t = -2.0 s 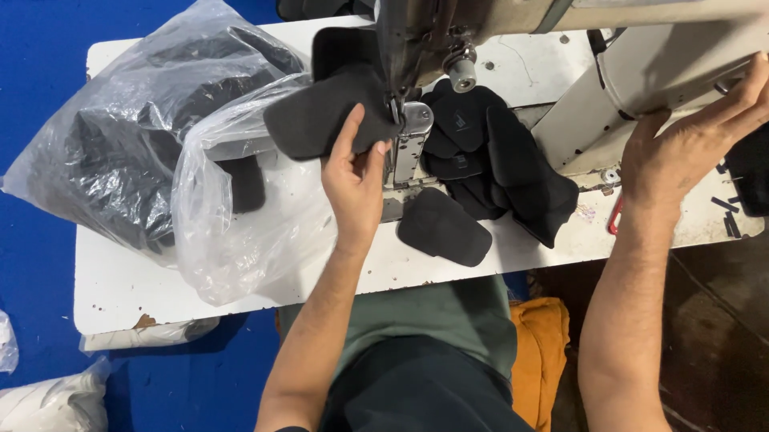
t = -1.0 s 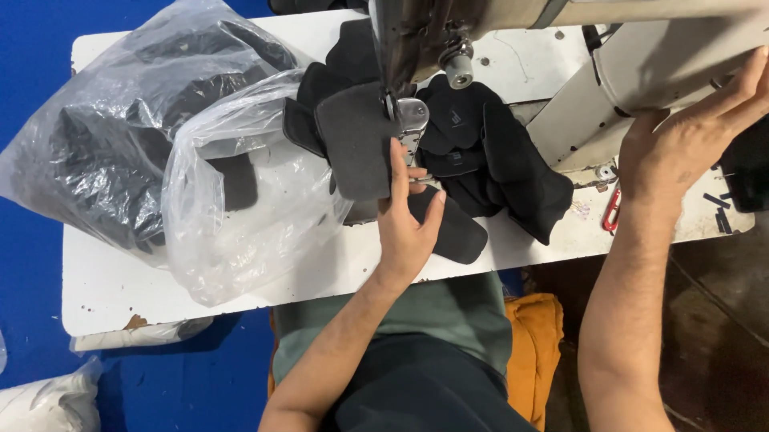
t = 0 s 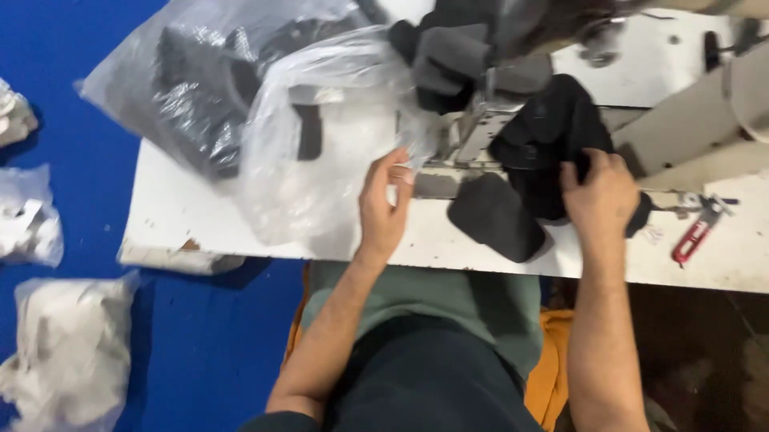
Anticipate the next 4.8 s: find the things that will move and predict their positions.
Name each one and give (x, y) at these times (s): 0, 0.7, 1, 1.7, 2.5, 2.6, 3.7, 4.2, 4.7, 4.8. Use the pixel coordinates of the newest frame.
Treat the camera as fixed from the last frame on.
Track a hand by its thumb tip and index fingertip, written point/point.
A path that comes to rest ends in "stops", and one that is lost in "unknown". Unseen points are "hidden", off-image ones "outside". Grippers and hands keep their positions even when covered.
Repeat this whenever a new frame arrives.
light gray fabric lining piece: hidden (319, 154) (323, 157) (433, 209) (438, 198) (434, 196) (438, 73) (436, 45) (413, 109) (407, 113)
black shoe tongue with logo: (579, 138) (510, 213) (443, 216) hidden hidden hidden hidden hidden hidden hidden
left hand: (406, 175)/(398, 147) (339, 188)/(316, 171) (338, 192)/(320, 170) (420, 248)/(422, 229) (417, 245)/(414, 212) (422, 239)/(423, 207) (423, 120)/(433, 84) (423, 97)/(434, 52) (425, 149)/(425, 115) (425, 155)/(420, 113)
right hand: (567, 164)/(588, 153) (537, 250)/(547, 239) (472, 248)/(478, 228) (462, 236)/(452, 219) (465, 223)/(460, 209) (467, 220)/(462, 205) (744, 137)/outside outside (729, 133)/outside (744, 137)/outside

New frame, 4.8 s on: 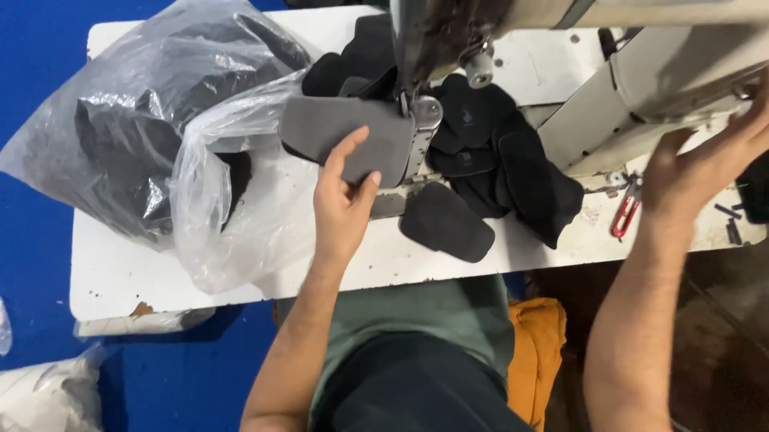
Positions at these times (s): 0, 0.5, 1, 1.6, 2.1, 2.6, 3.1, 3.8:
light gray fabric lining piece: (350, 138) (348, 123) (347, 110) (378, 154) (374, 120) (359, 113) stops
left hand: (375, 174)/(364, 136) (388, 153)/(364, 113) (392, 151)/(361, 106) (459, 232)/(404, 169) (435, 202)/(394, 147) (316, 207)/(299, 185) (311, 217)/(301, 199) (243, 199)/(222, 189)
right hand: (658, 121)/(749, 97) (677, 127)/(762, 86) (682, 135)/(764, 86) (678, 133)/(768, 88) (666, 112)/(746, 89) (471, 120)/(460, 96) (458, 79)/(455, 73) (404, 289)/(387, 287)

